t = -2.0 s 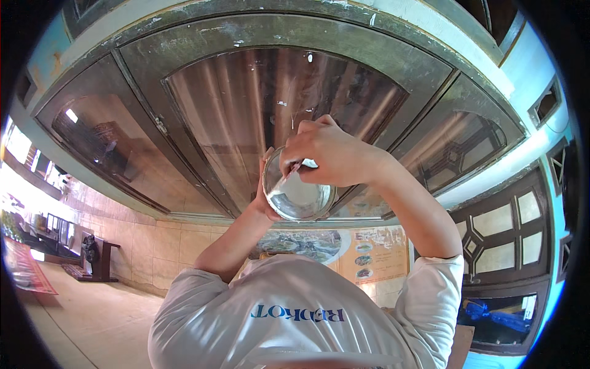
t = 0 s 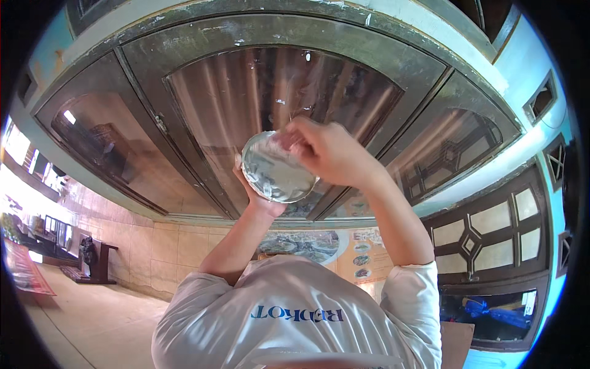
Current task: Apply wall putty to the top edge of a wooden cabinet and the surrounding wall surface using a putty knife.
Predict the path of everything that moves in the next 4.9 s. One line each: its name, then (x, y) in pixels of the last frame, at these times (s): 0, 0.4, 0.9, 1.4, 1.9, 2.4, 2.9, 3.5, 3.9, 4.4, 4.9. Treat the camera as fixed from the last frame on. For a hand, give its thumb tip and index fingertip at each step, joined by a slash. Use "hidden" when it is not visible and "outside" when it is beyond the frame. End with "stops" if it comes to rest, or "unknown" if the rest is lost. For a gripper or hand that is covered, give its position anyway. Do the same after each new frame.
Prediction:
round tub of white putty: (279, 168) (276, 168) (272, 166) (284, 162) (303, 145) (302, 127) (291, 118) (283, 100) (262, 118) (224, 130) (219, 132)
red plastic putty knife: (282, 146) (305, 136) (319, 137) (336, 145) (342, 135) (356, 90) (352, 81) (354, 33) hidden hidden hidden
left hand: (232, 157)/(273, 139) (229, 161)/(270, 139) (226, 158)/(263, 138) (238, 154)/(278, 136) (257, 132)/(302, 115) (252, 117)/(298, 99) (237, 111)/(284, 90) (226, 94)/(279, 69) (210, 116)/(254, 90) (177, 135)/(215, 106) (173, 138)/(207, 109)
right hand: (297, 151)/(293, 136) (324, 143)/(325, 141) (337, 148)/(342, 147) (356, 158)/(340, 158) (363, 142)/(361, 124) (374, 101)/(372, 86) (369, 88)/(365, 79) (379, 36)/(375, 24) unknown

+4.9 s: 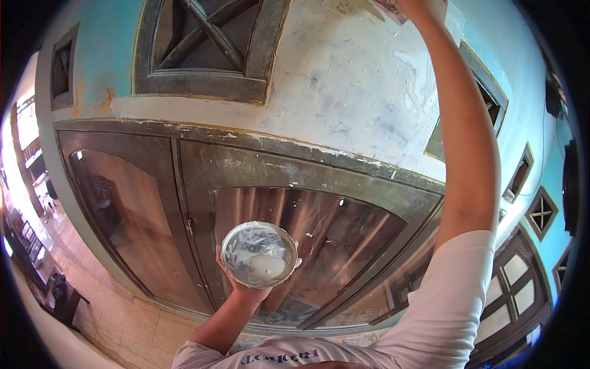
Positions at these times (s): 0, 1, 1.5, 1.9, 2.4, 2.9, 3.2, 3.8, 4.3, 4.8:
round tub of white putty: (259, 255) (267, 263) (264, 270) (263, 272) (265, 276) (265, 280) (265, 282) (261, 288) (263, 291) (264, 293)
red plastic putty knife: (389, 8) (371, 31) (398, 30) (365, 30) (373, 28) (382, 31) (347, 30) (346, 39) (345, 36) (359, 133)
left hand: (214, 248)/(249, 230) (225, 255)/(266, 237) (221, 260)/(267, 242) (222, 263)/(261, 248) (225, 264)/(267, 250) (224, 268)/(268, 253) (227, 270)/(270, 256) (221, 277)/(268, 263) (220, 280)/(265, 266) (221, 283)/(263, 268)
right hand: outside (390, 13)/(396, 15) (416, 21)/(417, 22) (386, 14)/(391, 17) (392, 14)/(396, 18) (397, 18)/(400, 20) (375, 17)/(379, 19) (369, 33)/(373, 34) (369, 29)/(367, 26) (375, 129)/(377, 125)

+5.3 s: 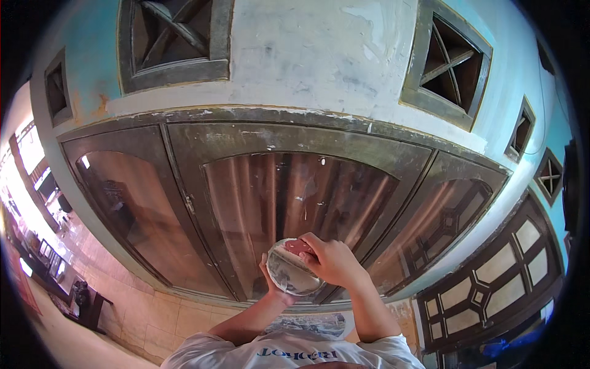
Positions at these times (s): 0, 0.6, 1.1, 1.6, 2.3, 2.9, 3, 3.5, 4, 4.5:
round tub of white putty: (295, 268) (314, 256) (305, 234) (295, 212) (255, 216) (258, 213) (258, 215) (269, 217) stops
red plastic putty knife: (295, 254) (329, 239) (350, 213) (381, 39) outside outside outside outside hidden hidden
left hand: (260, 253)/(296, 244) (279, 248)/(308, 233) (267, 229)/(299, 210) (251, 206)/(291, 185) (215, 215)/(248, 191) (217, 212)/(255, 188) (218, 213)/(255, 190) (229, 213)/(269, 192) (225, 214)/(264, 189) (231, 213)/(268, 192)
right hand: (305, 251)/(307, 241) (339, 239)/(340, 231) (364, 217)/(364, 213) (403, 31)/(403, 31) outside outside outside outside unknown

